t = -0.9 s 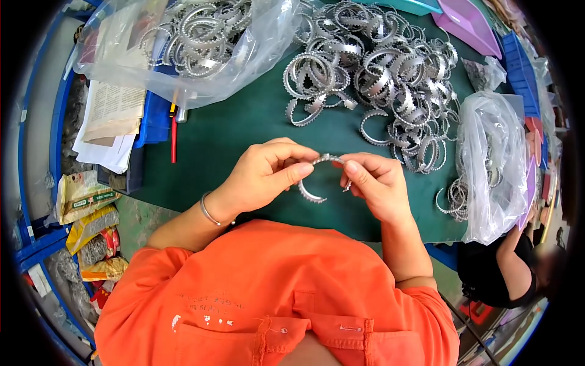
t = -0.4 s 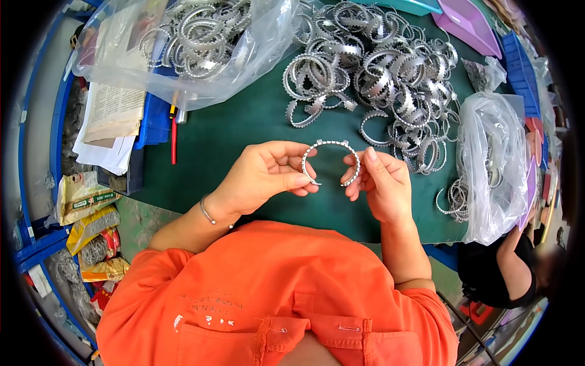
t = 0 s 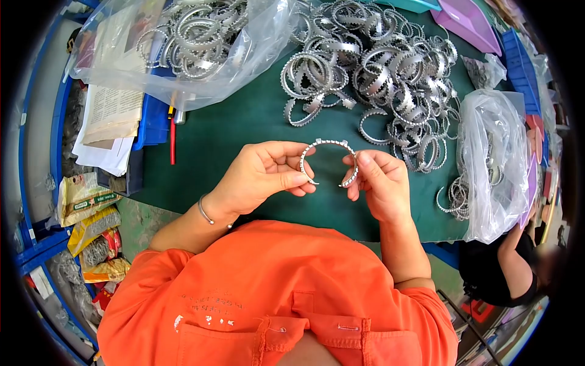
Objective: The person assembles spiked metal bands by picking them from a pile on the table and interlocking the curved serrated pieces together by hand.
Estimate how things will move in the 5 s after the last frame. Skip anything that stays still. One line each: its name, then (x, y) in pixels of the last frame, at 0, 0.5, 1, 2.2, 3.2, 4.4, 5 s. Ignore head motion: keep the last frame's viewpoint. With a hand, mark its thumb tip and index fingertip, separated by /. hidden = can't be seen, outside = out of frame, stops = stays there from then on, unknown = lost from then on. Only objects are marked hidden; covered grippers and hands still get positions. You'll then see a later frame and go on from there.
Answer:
serrated silver metal band: (329, 162) (330, 162) (330, 161) (329, 165) (337, 147) (334, 161) hidden
left hand: (303, 173)/(313, 150) (298, 165)/(313, 146) (298, 164)/(310, 147) (294, 151)/(311, 147) (303, 154)/(312, 139) (304, 170)/(305, 153) (229, 64)/(225, 35)
right hand: (365, 151)/(348, 162) (363, 153)/(349, 161) (364, 153)/(348, 162) (364, 153)/(356, 169) (358, 155)/(360, 134) (350, 159)/(356, 146) (375, 146)/(378, 146)

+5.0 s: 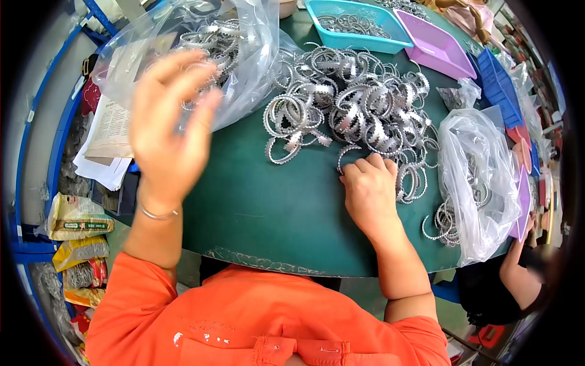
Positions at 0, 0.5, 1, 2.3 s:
serrated silver metal band: hidden hidden (343, 134) (296, 186)
serrated silver metal band: (352, 159) (375, 185) hidden hidden
left hand: (214, 91)/(211, 66) (286, 191)/(292, 162) (297, 204)/(283, 143) (275, 175)/(284, 180)
right hand: (351, 179)/(353, 178) (388, 155)/(383, 150) (359, 142)/(347, 131) (324, 170)/(314, 170)

